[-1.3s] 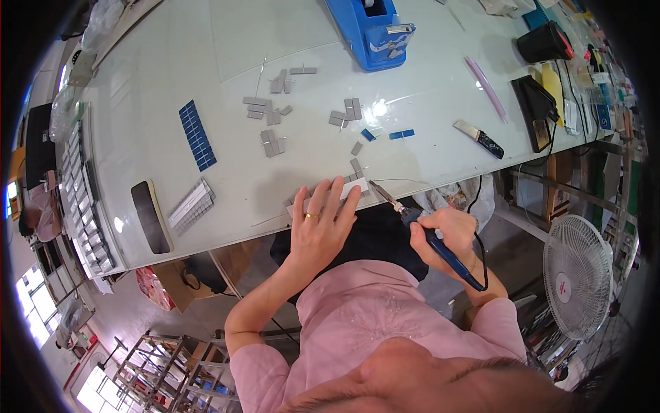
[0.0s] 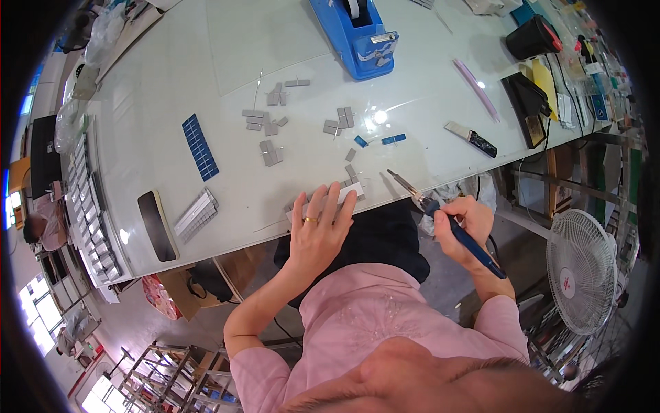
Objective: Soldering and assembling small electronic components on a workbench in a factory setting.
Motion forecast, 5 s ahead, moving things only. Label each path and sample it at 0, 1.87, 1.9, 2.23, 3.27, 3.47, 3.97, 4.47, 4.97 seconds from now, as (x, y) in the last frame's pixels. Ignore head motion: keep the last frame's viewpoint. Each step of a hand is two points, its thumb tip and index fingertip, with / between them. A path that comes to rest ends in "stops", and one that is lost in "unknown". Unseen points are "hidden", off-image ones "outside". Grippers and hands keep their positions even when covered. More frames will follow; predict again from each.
blue-handled soldering iron: (438, 213) (424, 204) (425, 202) (425, 204) (417, 221) (415, 221) (416, 222) (417, 221) (473, 196)
right hand: (433, 214)/(443, 212) (429, 192)/(430, 203) (431, 189)/(430, 201) (430, 191)/(430, 199) (410, 214)/(420, 215) (408, 216)/(418, 217) (409, 215)/(418, 219) (407, 214)/(418, 217) (470, 191)/(476, 197)

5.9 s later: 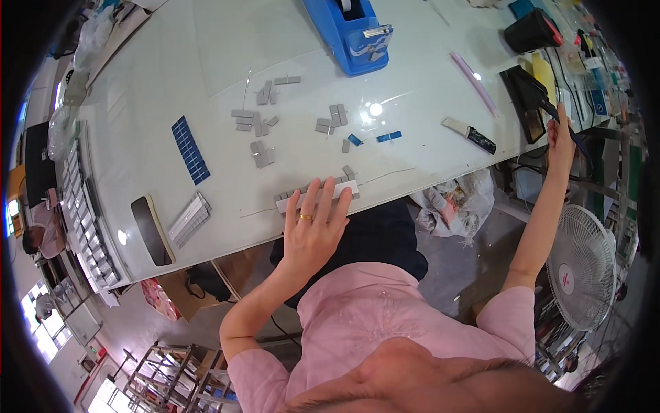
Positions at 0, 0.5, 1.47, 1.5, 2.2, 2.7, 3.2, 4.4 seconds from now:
blue-handled soldering iron: (555, 114) (551, 111) (551, 111) (551, 111) (551, 111) (551, 111) (560, 119) (397, 232)
right hand: (561, 104)/(554, 112) (388, 190)/(359, 179) (394, 197)/(367, 182) (394, 197)/(367, 182) (394, 195)/(367, 179) (450, 156)/(449, 152) (558, 108)/(556, 115) (401, 227)/(409, 221)

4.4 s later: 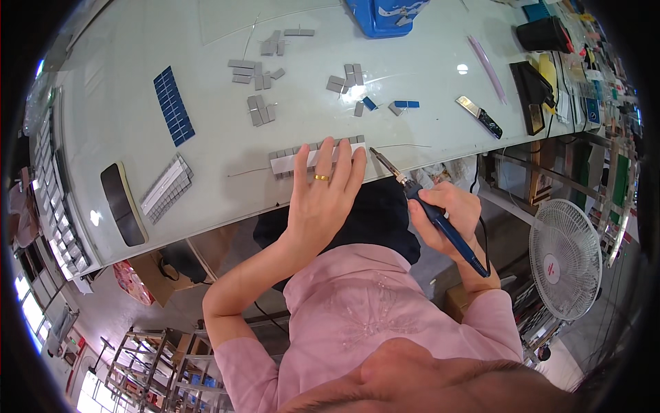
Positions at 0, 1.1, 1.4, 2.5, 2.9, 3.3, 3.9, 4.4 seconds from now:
blue-handled soldering iron: (424, 204) (425, 201) (428, 198) (556, 109) stops
solar cell strip with white backing: (318, 157) (317, 158) (317, 158) (318, 160) (315, 158) (333, 161) (308, 142) (290, 152)
right hand: (411, 201)/(422, 195) (412, 200)/(423, 195) (416, 198)/(427, 191) (557, 101)/(547, 111) (380, 142)/(346, 133) (357, 145)/(318, 152) (361, 161)/(334, 142) (401, 158)/(392, 145)

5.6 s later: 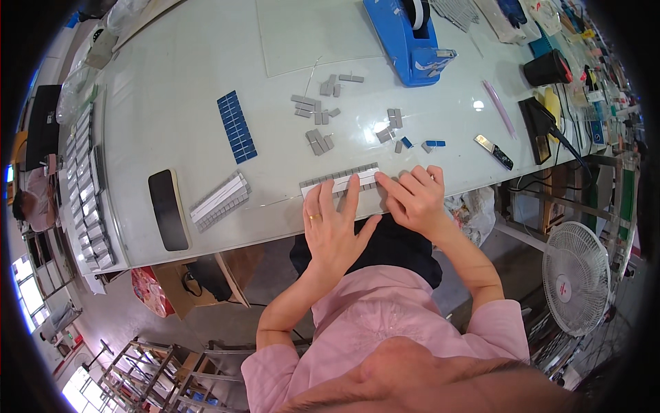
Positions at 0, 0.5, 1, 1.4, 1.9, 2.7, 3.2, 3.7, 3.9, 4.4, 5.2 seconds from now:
solar cell strip with white backing: (339, 182) (341, 182) (346, 179) (347, 181) (339, 182) (341, 179) (338, 179) (339, 180) (339, 180) (339, 182) (350, 216)
right hand: (392, 191)/(381, 175) (385, 192)/(372, 177) (261, 211)/(272, 191) (310, 185)/(320, 182) (350, 177)/(360, 176) (382, 160)/(387, 156) (442, 49)/(446, 48) (385, 170)/(389, 166) (368, 183)/(372, 179) (365, 183)/(369, 178) (387, 161)/(392, 146)

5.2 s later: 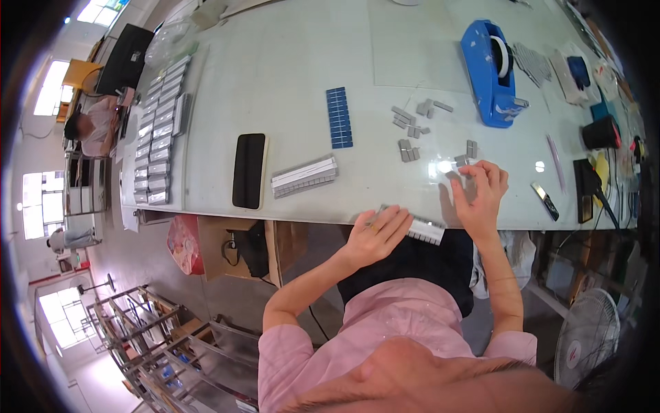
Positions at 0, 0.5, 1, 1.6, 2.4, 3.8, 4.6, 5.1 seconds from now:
solar cell strip with white backing: (411, 225) (304, 175) stops
blue solar cell strip with white backing: (339, 118) (339, 118) (342, 119) (395, 194) (403, 217) (446, 189) (419, 194) (420, 197)
black-handled utility knife: (546, 200) (546, 200) (546, 200) (546, 200) (546, 200) (546, 200) (543, 201) (482, 190)
cluster of gray solar cell pieces: (408, 151) (408, 150) (421, 134) stops
left hand: (399, 227)/(406, 213) (289, 185)/(292, 168) (365, 150)/(347, 125) (403, 232)/(405, 199) (404, 230)/(414, 221) (432, 233)/(437, 213) (401, 228)/(413, 198) (425, 234)/(427, 199)
right hand: (455, 184)/(463, 172) (408, 181)/(397, 159) (443, 173)/(443, 151) (454, 212)/(450, 198) (452, 232)/(446, 220) (452, 192)/(454, 193) (537, 203)/(543, 195) (489, 188)/(485, 184)

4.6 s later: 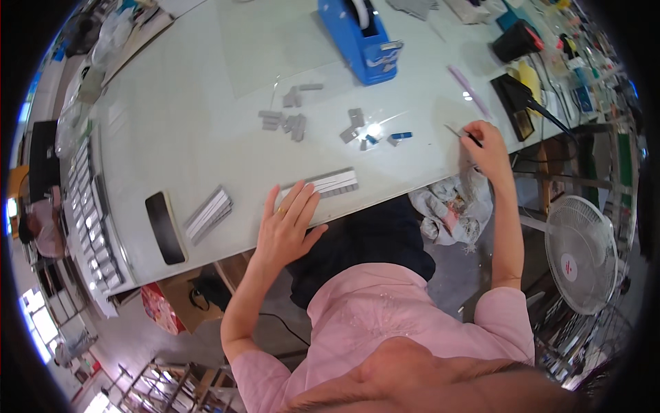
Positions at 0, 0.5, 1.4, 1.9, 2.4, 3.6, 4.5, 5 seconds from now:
blue solar cell strip with white backing: (320, 187) (323, 191) (326, 198) (327, 198) (326, 198) (322, 193) (331, 193) (332, 193)
black-handled utility knife: (469, 136) (386, 157) (350, 163) (352, 172) (360, 194) (423, 199) (440, 187) (386, 203)
left hand: (321, 225)/(316, 193) (347, 221)/(332, 188) (344, 225)/(335, 193) (344, 224)/(337, 193) (344, 224)/(336, 193) (338, 218)/(331, 190) (336, 223)/(334, 198) (339, 222)/(341, 197)
right hand: (464, 140)/(468, 129) (394, 150)/(388, 148) (344, 183)/(347, 162) (348, 192)/(353, 168) (360, 187)/(349, 188) (419, 192)/(418, 190) (442, 193)/(438, 190) (381, 214)/(383, 185)

